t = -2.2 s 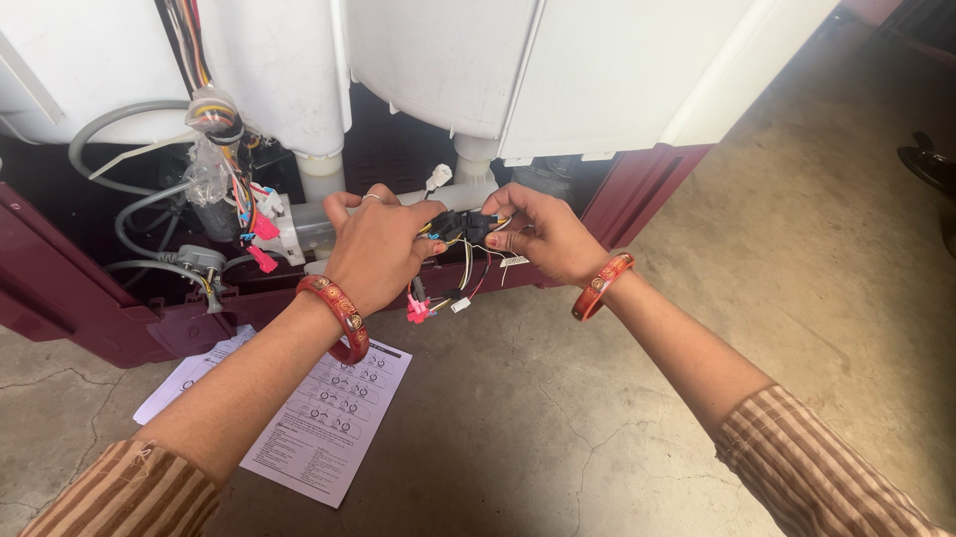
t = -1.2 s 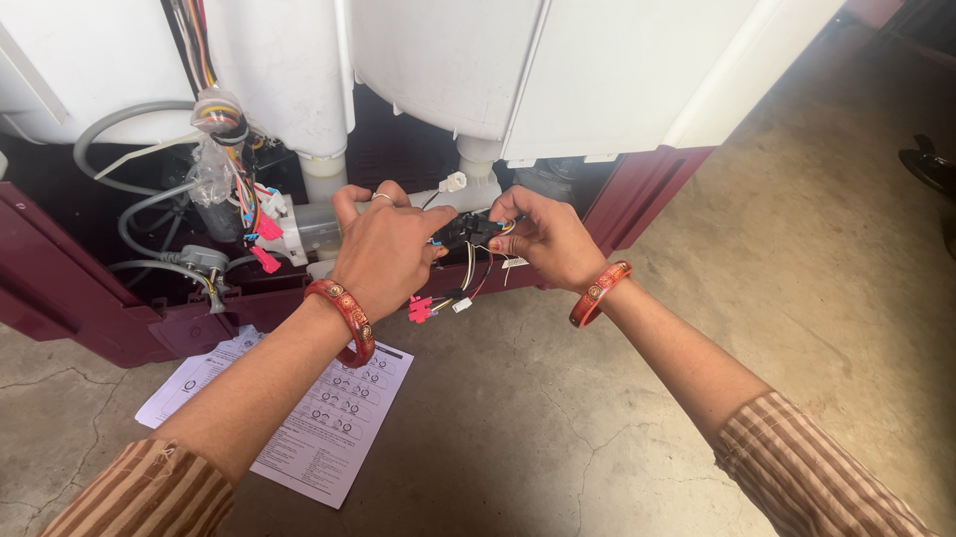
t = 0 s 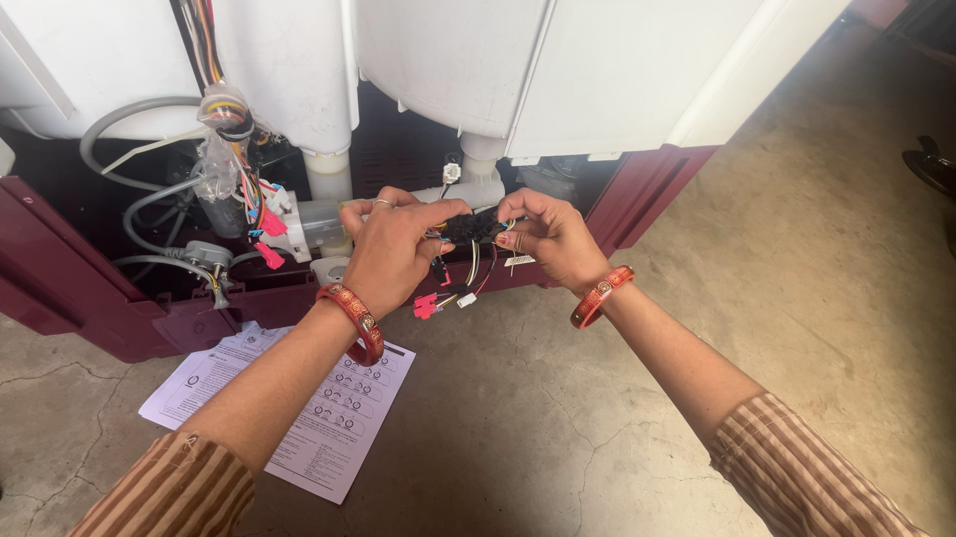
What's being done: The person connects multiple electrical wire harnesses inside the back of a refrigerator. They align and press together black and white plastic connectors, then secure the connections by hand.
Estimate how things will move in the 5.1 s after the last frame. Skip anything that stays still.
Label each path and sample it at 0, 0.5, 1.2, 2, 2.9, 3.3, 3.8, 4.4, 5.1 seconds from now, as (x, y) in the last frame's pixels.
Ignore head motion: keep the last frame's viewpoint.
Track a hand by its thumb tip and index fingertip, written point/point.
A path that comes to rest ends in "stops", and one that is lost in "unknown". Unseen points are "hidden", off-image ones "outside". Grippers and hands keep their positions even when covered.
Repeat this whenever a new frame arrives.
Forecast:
black plastic wire connector: (459, 230) (461, 231) (456, 234) (449, 241) (444, 221) (398, 210) (401, 216) (383, 224) (370, 234)
black plastic wire connector: (485, 225) (486, 225) (480, 227) (469, 236) (478, 211) (471, 205) (466, 208) (499, 218) (448, 224)
left hand: (443, 245)/(465, 216) (445, 245)/(466, 213) (440, 251)/(460, 220) (425, 252)/(449, 228) (437, 241)/(436, 212) (404, 228)/(382, 202) (408, 236)/(391, 204) (391, 249)/(389, 209) (394, 251)/(398, 232)
right hand: (499, 239)/(499, 227) (502, 238)/(501, 225) (498, 241)/(498, 229) (488, 248)/(487, 233) (488, 218)/(481, 203) (488, 216)/(498, 218) (495, 223)/(503, 220) (525, 225)/(534, 209) (485, 259)/(485, 224)

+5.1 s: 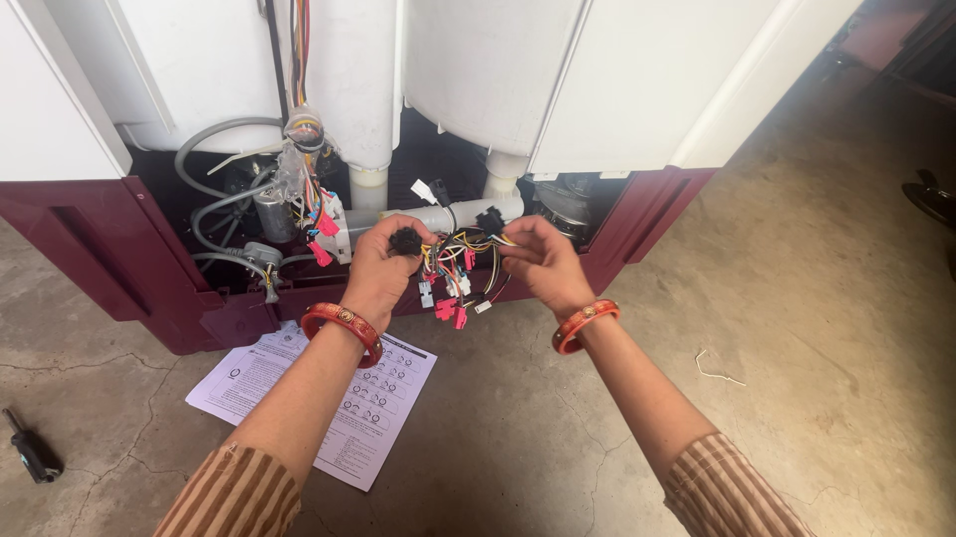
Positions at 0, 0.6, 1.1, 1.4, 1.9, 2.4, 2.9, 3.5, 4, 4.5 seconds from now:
black plastic wire connector: (405, 240) (411, 219) (416, 218) hidden hidden hidden (439, 226) (394, 223) (394, 223) hidden
black plastic wire connector: (490, 222) (487, 215) (471, 210) (467, 199) (487, 243) (478, 228) (470, 214) (470, 214) hidden hidden
white plastic socket connector: (457, 283) (457, 283) (457, 283) (457, 283) (457, 283) (457, 283) (475, 259) (457, 229) (414, 216) (404, 218)
white plastic plug connector on wire harness: (332, 206) (332, 206) (332, 206) (332, 206) (332, 206) (332, 206) (332, 206) (332, 206) (343, 205) (400, 207)
left hand: (425, 256)/(430, 238) (428, 234)/(412, 209) (442, 242)/(397, 209) (468, 270)/(461, 241) (461, 288)/(459, 271) (441, 272)/(441, 261) (438, 249)/(425, 247) (410, 231)/(391, 225) (358, 204)/(315, 192) (383, 201)/(373, 185)
right hand: (506, 266)/(506, 234) (508, 263)/(503, 236) (472, 253)/(480, 239) (488, 252)/(483, 223) (529, 285)/(512, 278) (505, 318)/(483, 288) (467, 289)/(481, 272) (456, 255)/(460, 236) (425, 238)/(430, 214) (428, 240)/(418, 200)

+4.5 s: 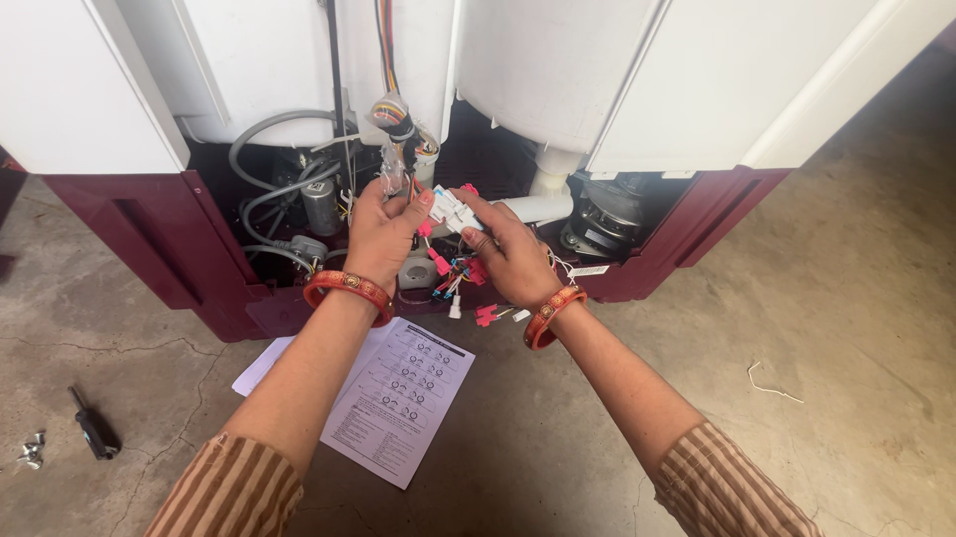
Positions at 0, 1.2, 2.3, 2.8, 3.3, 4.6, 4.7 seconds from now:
white plastic socket connector: (463, 219) (477, 222) (491, 212) (498, 213) (498, 216) (517, 219) (506, 216)
white plastic plug connector on wire harness: (444, 203) (463, 206) (463, 203) (465, 207) (469, 211) (492, 209) (487, 205)
left hand: (427, 196)/(416, 180) (454, 192)/(446, 192) (455, 188)/(447, 194) (471, 218)/(465, 209) (450, 198)/(455, 203) (464, 199)/(468, 191) (462, 193)/(462, 188)
right hand: (470, 237)/(462, 196) (490, 229)/(476, 210) (488, 239)/(485, 208) (488, 236)/(490, 203) (482, 232)/(481, 192) (479, 228)/(500, 201) (487, 242)/(510, 200)

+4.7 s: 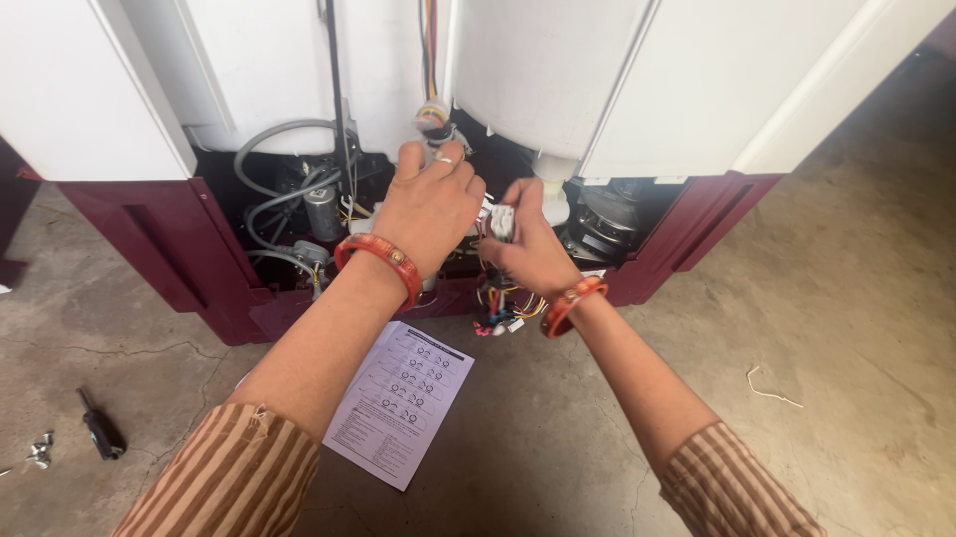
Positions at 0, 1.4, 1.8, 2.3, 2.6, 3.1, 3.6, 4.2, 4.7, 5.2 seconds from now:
white plastic socket connector: (502, 221) (495, 181) (506, 179) (505, 180) (503, 185) stops
white plastic plug connector on wire harness: (485, 209) (460, 182) (473, 182) (474, 174) (474, 179) (475, 184) (470, 173) stops
left hand: (461, 198)/(461, 193) (460, 203)/(458, 160) (473, 202)/(475, 162) (475, 196)/(472, 157) (474, 197)/(469, 163) (472, 204)/(472, 167) (469, 189)/(470, 163) (469, 193)/(470, 162) (469, 195)/(470, 169) (469, 197)/(463, 175)
right hand: (486, 244)/(508, 203) (497, 200)/(497, 167) (510, 193)/(508, 162) (515, 193)/(508, 161) (507, 196)/(498, 167) (506, 203)/(503, 174) (505, 205)/(513, 171) (499, 205)/(504, 168) (504, 204)/(505, 172) (503, 206)/(504, 176)

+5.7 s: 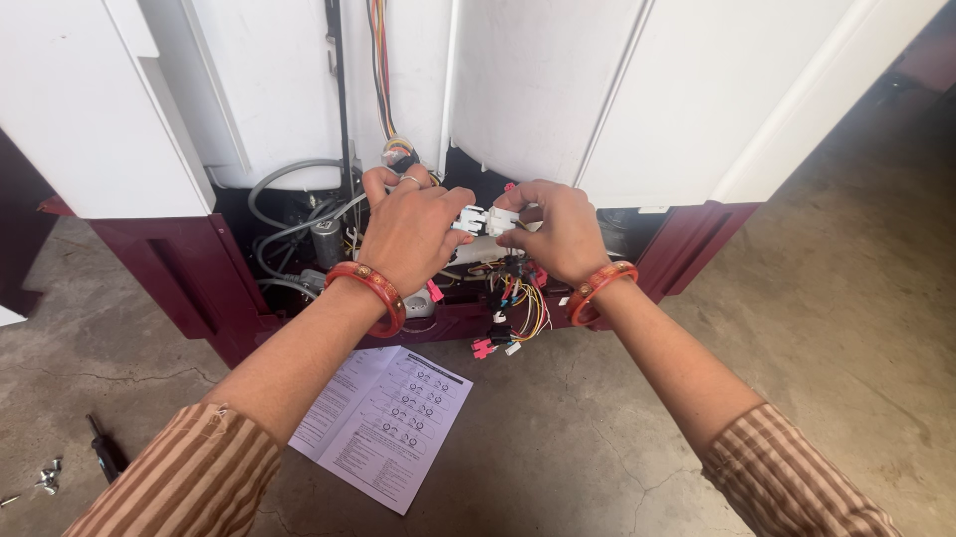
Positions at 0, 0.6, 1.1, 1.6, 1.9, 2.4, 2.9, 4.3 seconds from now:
white plastic plug connector on wire harness: (471, 219) (468, 221) (466, 224) (467, 225) (466, 223) (469, 222) (468, 200) (470, 215)
right hand: (502, 242)/(502, 208) (504, 236)/(489, 214) (497, 234)/(480, 211) (496, 235)/(481, 212) (495, 234)/(478, 210) (496, 240)/(487, 209) (504, 241)/(510, 201) (503, 239)/(504, 205)

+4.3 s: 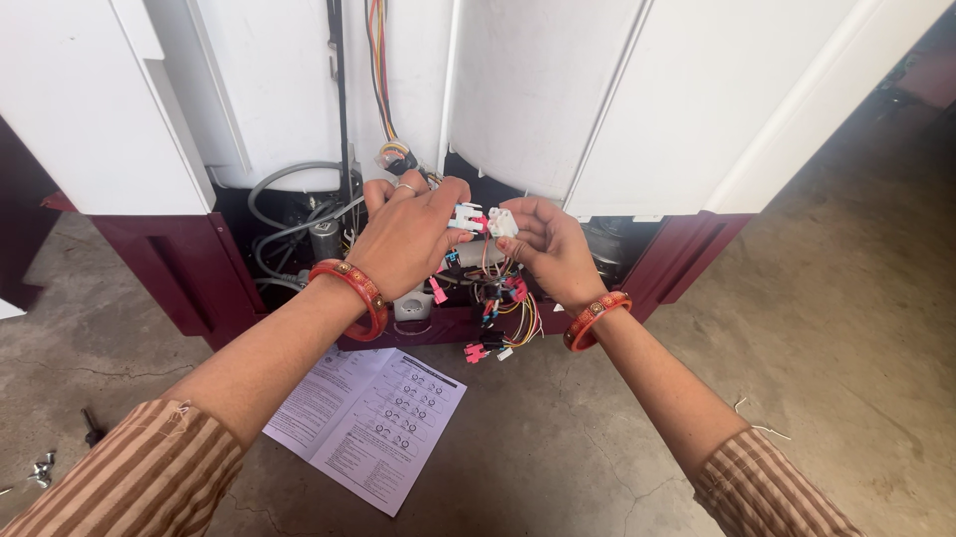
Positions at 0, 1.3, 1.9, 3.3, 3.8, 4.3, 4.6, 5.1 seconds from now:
white plastic socket connector: (502, 222) (483, 233) (486, 238) (493, 231) (497, 224) (496, 225) (498, 230) (496, 234)
left hand: (470, 234)/(460, 203) (461, 230)/(458, 213) (459, 237)/(460, 221) (471, 236)/(461, 224) (477, 227)/(468, 213) (471, 233)/(465, 209) (471, 241)/(470, 210) (469, 249)/(463, 214)
right hand: (499, 242)/(501, 209) (487, 242)/(479, 221) (486, 255)/(485, 222) (496, 246)/(489, 214) (499, 234)/(491, 204) (494, 242)/(493, 210) stops

